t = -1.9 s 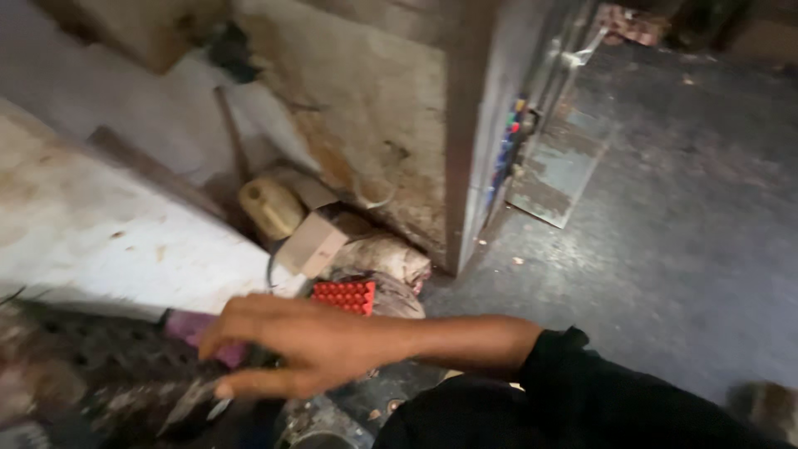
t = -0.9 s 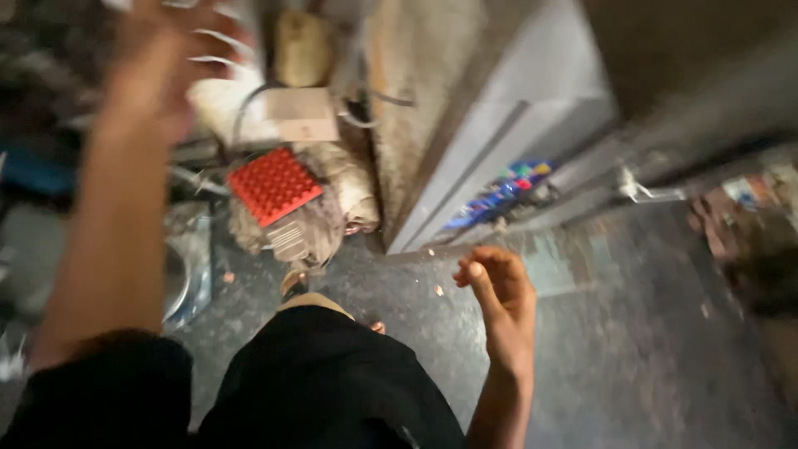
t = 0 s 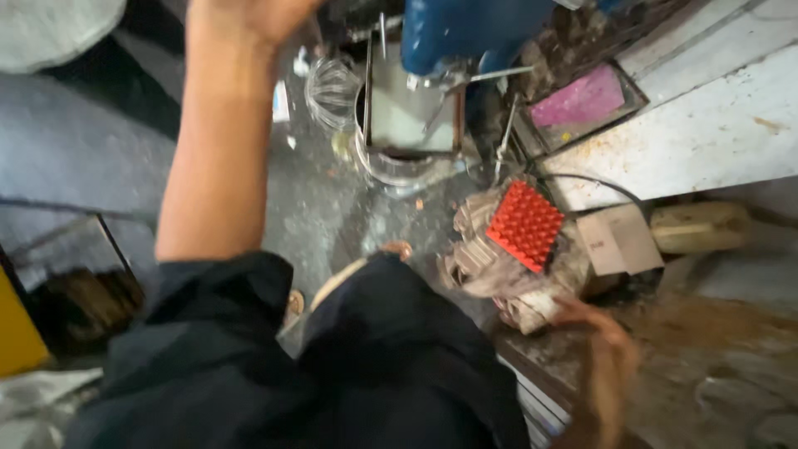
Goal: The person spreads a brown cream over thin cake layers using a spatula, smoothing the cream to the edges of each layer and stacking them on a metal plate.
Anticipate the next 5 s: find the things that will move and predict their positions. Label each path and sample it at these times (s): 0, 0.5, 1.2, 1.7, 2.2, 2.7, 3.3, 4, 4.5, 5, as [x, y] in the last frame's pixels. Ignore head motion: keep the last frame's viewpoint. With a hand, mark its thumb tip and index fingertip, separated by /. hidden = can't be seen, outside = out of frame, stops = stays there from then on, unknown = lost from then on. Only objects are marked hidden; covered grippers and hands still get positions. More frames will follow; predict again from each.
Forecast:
left hand: [411, 5]/[455, 30] outside/[288, 8] [201, 69]/[197, 98] outside/[276, 6] [467, 201]/[444, 233] [531, 123]/[512, 149] [473, 194]/[464, 188] [445, 242]/[457, 231] [618, 417]/[631, 418] outside
right hand: [609, 337]/[571, 322] [781, 299]/[621, 325] [464, 114]/[394, 92] [386, 156]/[327, 139] [419, 195]/[463, 200] [404, 258]/[416, 278] [282, 311]/[274, 297] [383, 399]/[387, 409] outside outside

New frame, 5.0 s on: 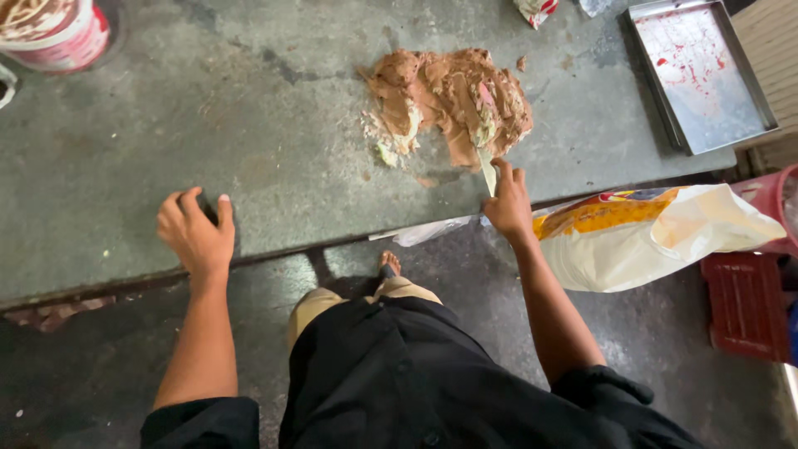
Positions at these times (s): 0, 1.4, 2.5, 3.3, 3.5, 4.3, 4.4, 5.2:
long metal spatula with green handle: [487, 166] [574, 134] [493, 149] [526, 157] [505, 146] [467, 164] [481, 175] [555, 136]
mound of thick brown cream: [449, 100] [456, 99] [460, 88] [458, 102] [458, 97] [459, 102] [458, 105] [452, 100]
left hand: [222, 199]/[197, 192] [218, 195]/[203, 189] [206, 174]/[185, 170] [219, 160]/[184, 149] [220, 161]/[189, 152] [220, 161]/[191, 151] [218, 162]/[189, 153] [214, 165]/[188, 157]
right hand: [492, 197]/[498, 159] [581, 159]/[575, 146] [493, 168]/[491, 157] [524, 177]/[524, 168] [512, 179]/[514, 173] [477, 171]/[476, 167] [491, 187]/[489, 179] [558, 160]/[562, 138]

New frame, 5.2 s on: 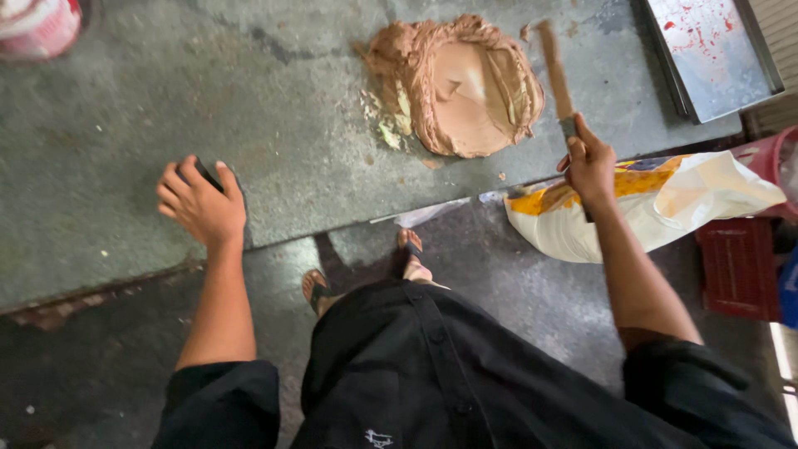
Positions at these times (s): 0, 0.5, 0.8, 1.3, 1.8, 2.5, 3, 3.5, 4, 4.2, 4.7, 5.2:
long metal spatula with green handle: [566, 118] [442, 179] [439, 123] [486, 136] [512, 132] [565, 127] [508, 96] [538, 155] [604, 84] [539, 76] [505, 68] [583, 36]
mound of thick brown cream: [456, 87] [444, 88] [446, 73] [449, 81] [455, 85] [450, 74] [448, 73] [443, 77] [454, 78] [452, 72] [443, 92] [443, 94]
left hand: [220, 169]/[192, 162] [216, 186]/[190, 177] [218, 169]/[191, 162] [213, 177]/[189, 169] [220, 187]/[197, 178] [228, 188]/[208, 181] [227, 184]/[206, 174] [225, 184]/[203, 177] [226, 199]/[207, 190] [227, 206]/[208, 194] [226, 217]/[208, 204] [226, 204]/[210, 195]
right hand: [570, 143]/[573, 121] [440, 199]/[444, 177] [442, 130]/[445, 107] [500, 156]/[497, 135] [516, 144]/[518, 133] [561, 160]/[565, 139] [514, 113]/[514, 93] [566, 178]/[556, 156] [618, 104]/[613, 81] [549, 86]/[548, 67] [542, 69]/[515, 64] [606, 52]/[593, 33]

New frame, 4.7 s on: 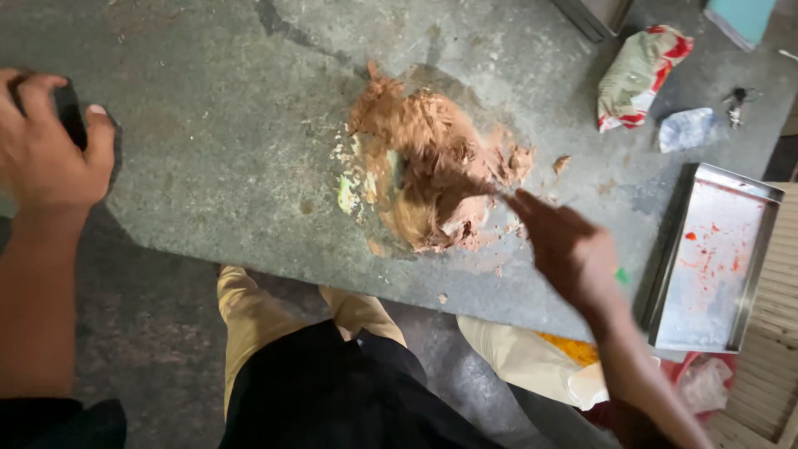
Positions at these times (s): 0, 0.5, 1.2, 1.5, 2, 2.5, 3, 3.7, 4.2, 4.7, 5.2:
long metal spatula with green handle: [499, 191] [598, 212] [541, 121] [705, 207] [476, 274] [501, 254] [417, 224] [470, 239] [415, 230] [447, 259] [472, 256]
mound of thick brown cream: [426, 162] [431, 159] [433, 149] [434, 150] [443, 163] [419, 165] [431, 161] [425, 166] [432, 173] [431, 178] [434, 181]
left hand: [82, 133]/[61, 105] [99, 115]/[78, 93] [98, 117]/[78, 105] [87, 110]/[69, 88] [117, 102]/[86, 76] [113, 82]/[75, 56] [98, 69]/[60, 41] [81, 70]/[43, 51] [69, 73]/[31, 49] [80, 77]/[40, 50] [96, 71]/[59, 47]
right hand: [533, 221]/[509, 197] [607, 248]/[610, 216] [594, 122]/[560, 104] [663, 200]/[639, 174] [503, 323]/[502, 292] [449, 251]/[458, 240] [425, 251]/[431, 240] [472, 251]/[469, 246] [424, 247]/[429, 236] [436, 279]/[442, 265] [470, 282]/[478, 250]

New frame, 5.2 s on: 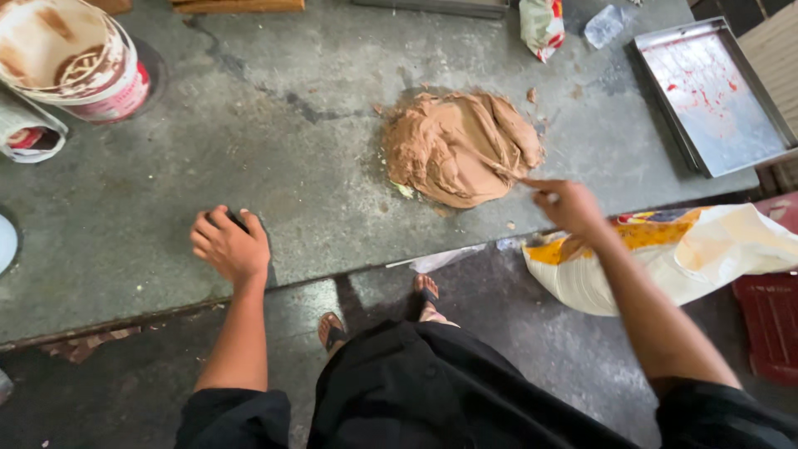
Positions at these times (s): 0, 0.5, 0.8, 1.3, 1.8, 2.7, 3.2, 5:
long metal spatula with green handle: [521, 180] [475, 228] [407, 181] [492, 185] [440, 165] [559, 186] [516, 170] [527, 213]
mound of thick brown cream: [461, 147] [457, 138] [447, 132] [458, 135] [456, 140] [452, 137] [457, 143] [461, 143]
right hand: [533, 197]/[523, 174] [476, 264]/[483, 239] [412, 203]/[418, 180] [499, 205]/[501, 178] [458, 178]/[453, 160] [568, 196]/[556, 187] [505, 182]/[505, 175] [526, 233]/[525, 220]

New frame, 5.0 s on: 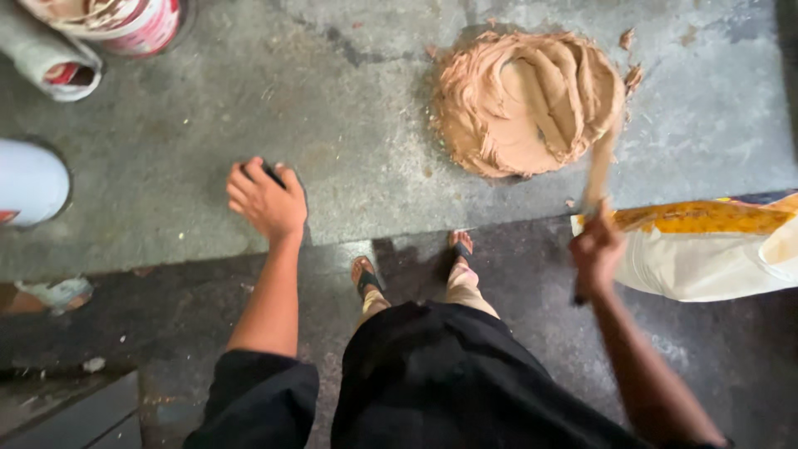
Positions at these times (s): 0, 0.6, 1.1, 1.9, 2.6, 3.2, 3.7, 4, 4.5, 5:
long metal spatula with green handle: [595, 193] [512, 100] [623, 120] [587, 120] [597, 138] [543, 158] [602, 128] [614, 140] [556, 161] [561, 152]
mound of thick brown cream: [529, 104] [533, 73] [529, 65] [515, 66] [536, 78] [531, 78] [538, 63] [537, 84] [531, 88] [542, 65]
left hand: [278, 166]/[257, 160] [289, 151]/[266, 146] [294, 159]/[276, 151] [291, 163]/[277, 155] [284, 152]/[269, 148] [281, 150]/[264, 145] [280, 152]/[269, 146] [279, 153]/[267, 147] [284, 157]/[269, 149] [279, 140]/[266, 134]
right hand: [590, 216]/[591, 201] [514, 126]/[517, 95] [620, 152]/[625, 124] [587, 151]/[592, 133] [588, 154]/[591, 142] [547, 169]/[546, 160] [613, 139]/[609, 144] [615, 152]/[617, 149] [572, 178]/[568, 169] [561, 173]/[563, 159]

